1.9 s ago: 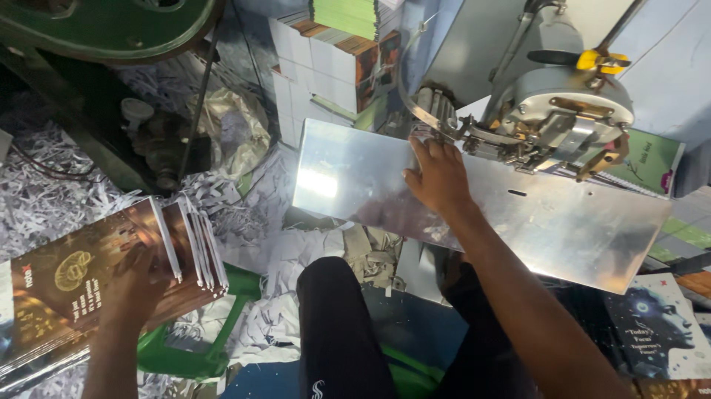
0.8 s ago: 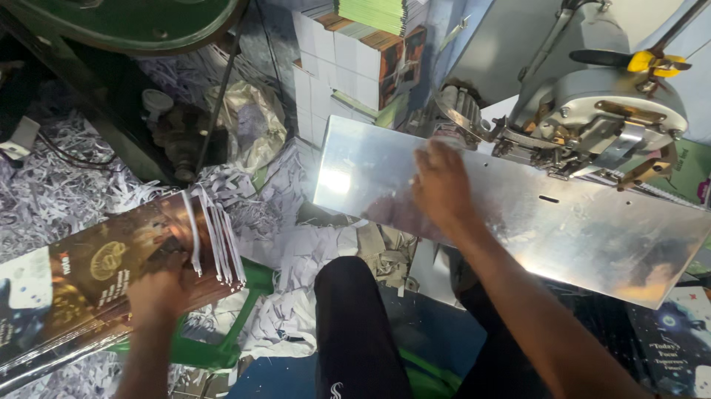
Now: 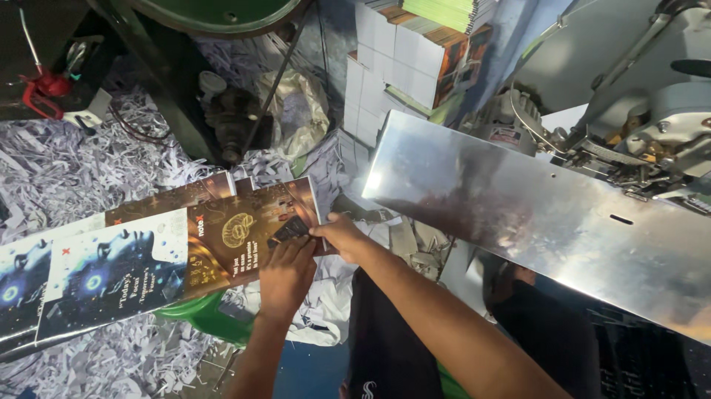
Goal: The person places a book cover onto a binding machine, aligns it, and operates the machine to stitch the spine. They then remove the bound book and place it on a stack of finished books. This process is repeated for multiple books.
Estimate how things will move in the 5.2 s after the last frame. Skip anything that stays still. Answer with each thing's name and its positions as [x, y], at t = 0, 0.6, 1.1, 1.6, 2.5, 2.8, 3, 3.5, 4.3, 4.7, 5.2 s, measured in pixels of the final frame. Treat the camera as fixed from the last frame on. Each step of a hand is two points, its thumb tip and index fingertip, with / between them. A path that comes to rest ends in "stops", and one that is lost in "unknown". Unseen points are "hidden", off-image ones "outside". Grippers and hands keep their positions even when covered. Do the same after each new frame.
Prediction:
long blue and brown notebook: [185, 255] [195, 259] [199, 259] [210, 259] [284, 224] [314, 184] [320, 167] [301, 197] [275, 161] [301, 101] [365, 120]
left hand: [311, 258]/[311, 241] [263, 206]/[249, 182] [263, 205]/[254, 194] [268, 208]/[261, 195] [100, 159]/[97, 172] [82, 174]/[123, 166] [59, 184]/[76, 165] [80, 150]/[76, 136] [84, 79]/[82, 63] [122, 27]/[116, 2] [222, 20]/[226, 7]
right hand: [311, 229]/[313, 225] [322, 237]/[324, 217] [326, 240]/[329, 215] [323, 249]/[318, 249] [449, 246]/[439, 246] [475, 231]/[462, 236] [483, 218]/[471, 221] [531, 194]/[485, 212] [501, 231]/[491, 240] [492, 194]/[484, 202] [519, 172]/[509, 177]

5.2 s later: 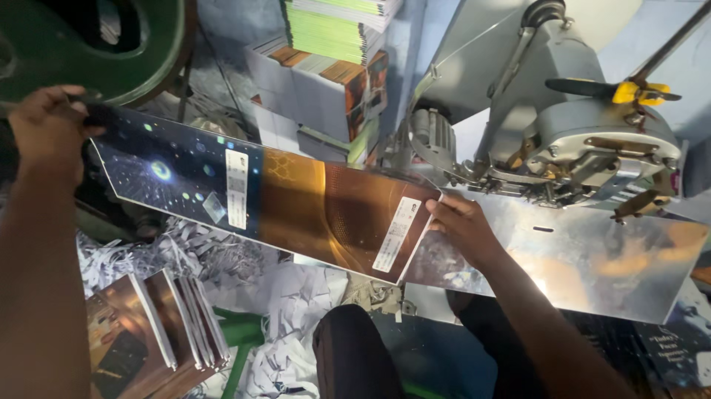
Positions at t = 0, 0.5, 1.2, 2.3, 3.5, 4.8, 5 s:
long blue and brown notebook: [262, 194] [320, 212] [384, 226] [406, 230] [453, 240] [496, 247] [498, 249]
left hand: [80, 107]/[81, 93] [181, 135]/[184, 127] [252, 158]/[255, 148] [271, 163]/[275, 154] [320, 171]/[325, 160] [355, 176]/[363, 165] [357, 178]/[362, 161]
right hand: [435, 208]/[429, 213] [472, 213]/[476, 229] [542, 221]/[549, 237] [566, 233]/[577, 200] [612, 238]/[626, 208] [663, 243]/[676, 214] [667, 244]/[680, 216]

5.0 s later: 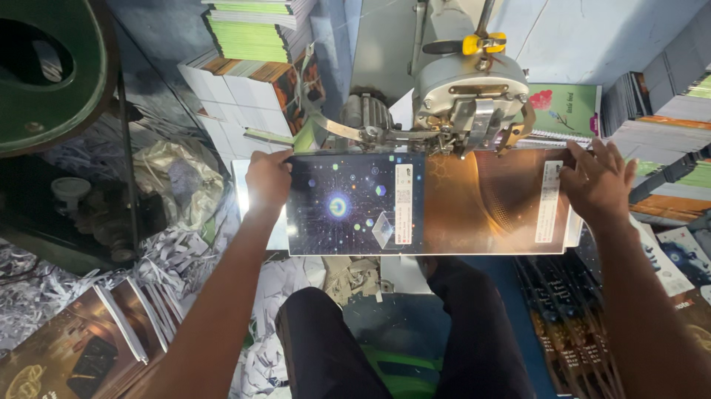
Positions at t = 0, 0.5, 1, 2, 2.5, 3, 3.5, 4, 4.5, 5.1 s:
long blue and brown notebook: [424, 204] [443, 202] [468, 205] [486, 208] [509, 207] [522, 208] [535, 207] [560, 209] [573, 208] [569, 209]
left hand: [285, 163]/[286, 146] [300, 175]/[302, 165] [324, 178]/[329, 170] [347, 183]/[352, 174] [370, 184]/[376, 168] [382, 185]/[389, 170] [392, 188]/[401, 172] [415, 191]/[423, 172] [422, 191]/[430, 173] [421, 199]/[431, 174]
right hand: [565, 171]/[572, 144] [481, 169]/[489, 151] [493, 173]/[506, 154] [465, 182]/[471, 156] [482, 181]/[488, 152] [495, 183]/[503, 164] [463, 188]/[467, 158] [486, 188]/[492, 161] [495, 188]/[503, 160] [565, 195]/[545, 149]

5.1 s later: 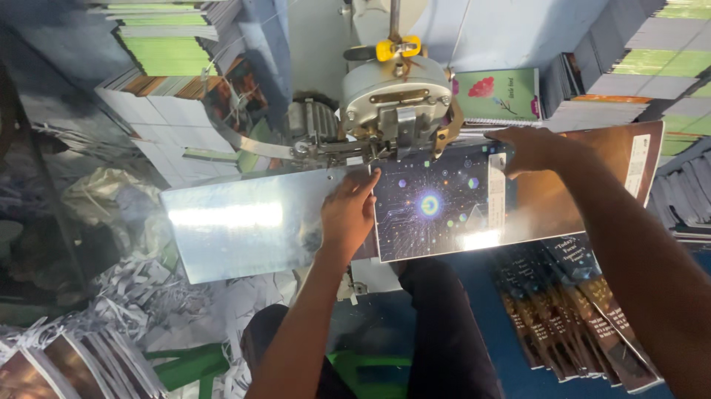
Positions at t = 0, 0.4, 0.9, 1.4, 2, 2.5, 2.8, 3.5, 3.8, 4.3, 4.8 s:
long blue and brown notebook: [514, 191] [533, 196] [592, 215] [671, 258] outside [599, 278] stops
left hand: [372, 198]/[378, 172] [375, 201]/[381, 177] [377, 203]/[383, 177] [378, 210]/[383, 179] [379, 210]/[383, 180] [377, 211]/[383, 182] [377, 213]/[382, 181] [356, 208]/[347, 205] [340, 209]/[331, 206] [293, 223]/[286, 216] [202, 248]/[189, 232]
right hand: [511, 177]/[489, 134] [528, 176]/[513, 133] [605, 202]/[613, 182] [709, 256]/outside outside [630, 259]/[658, 235] [652, 215]/[687, 188] [531, 176]/[543, 143] [459, 193]/[457, 169] [352, 220]/[338, 205] [314, 205]/[289, 184]

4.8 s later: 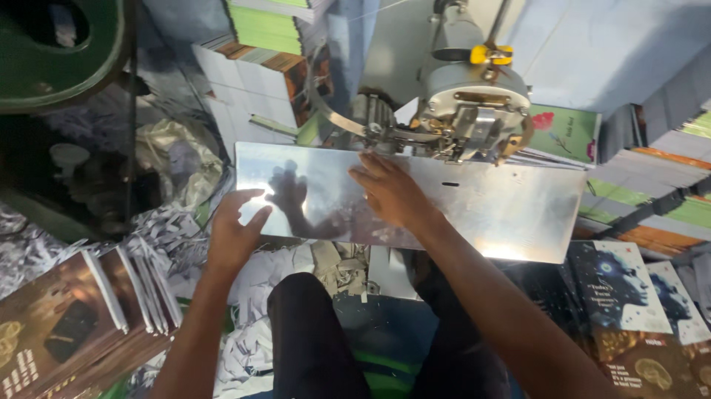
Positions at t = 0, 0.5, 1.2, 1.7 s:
left hand: [266, 210]/[258, 193] [157, 277]/[132, 252] [98, 348]/[92, 317] [104, 331]/[93, 315]
right hand: [370, 195]/[352, 170] [363, 199]/[351, 174] [360, 195]/[349, 173] [353, 190]/[348, 172]

